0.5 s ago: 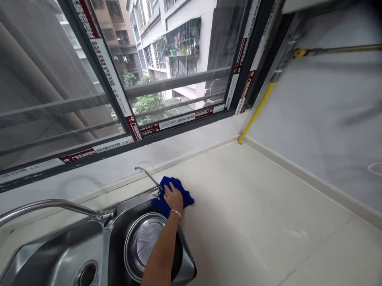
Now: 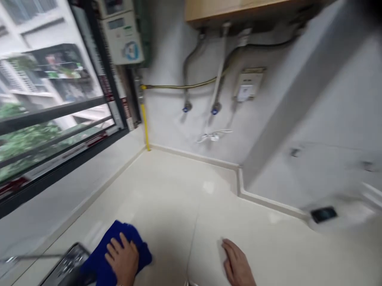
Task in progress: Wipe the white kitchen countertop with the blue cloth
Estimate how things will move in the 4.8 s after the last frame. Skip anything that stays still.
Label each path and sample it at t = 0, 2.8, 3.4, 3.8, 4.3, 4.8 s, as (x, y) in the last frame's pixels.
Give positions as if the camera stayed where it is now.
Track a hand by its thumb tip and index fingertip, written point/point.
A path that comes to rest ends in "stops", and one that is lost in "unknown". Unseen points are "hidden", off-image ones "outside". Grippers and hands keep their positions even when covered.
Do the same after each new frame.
blue cloth: (116, 254) (225, 228) (185, 222) (162, 203) (167, 206) (251, 262)
left hand: (132, 241)/(122, 234) (228, 238)/(224, 221) (188, 224)/(185, 211) (164, 205)/(156, 195) (169, 207)/(161, 198) (260, 270)/(263, 247)
right hand: (230, 260)/(224, 245) outside/(280, 267) outside/(282, 271) outside/(284, 272) stops

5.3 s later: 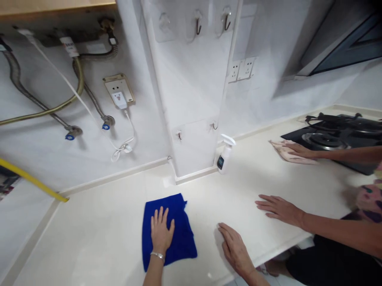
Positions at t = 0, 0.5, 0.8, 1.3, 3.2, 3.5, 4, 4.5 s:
blue cloth: (168, 230) outside outside (160, 278) (161, 181) (161, 180) (160, 179) (162, 197)
left hand: (171, 220)/(167, 209) outside outside (163, 269)/(156, 251) (164, 171)/(163, 166) (167, 172)/(167, 166) (166, 170)/(167, 165) (166, 189)/(166, 181)

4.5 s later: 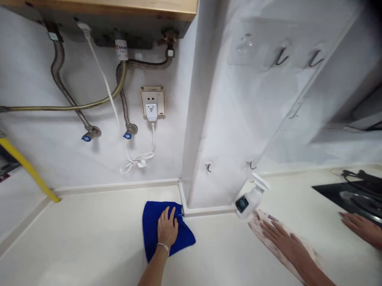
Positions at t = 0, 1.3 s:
blue cloth: (166, 228) outside
left hand: (173, 219)/(174, 208) outside
right hand: (270, 248)/(257, 234) outside

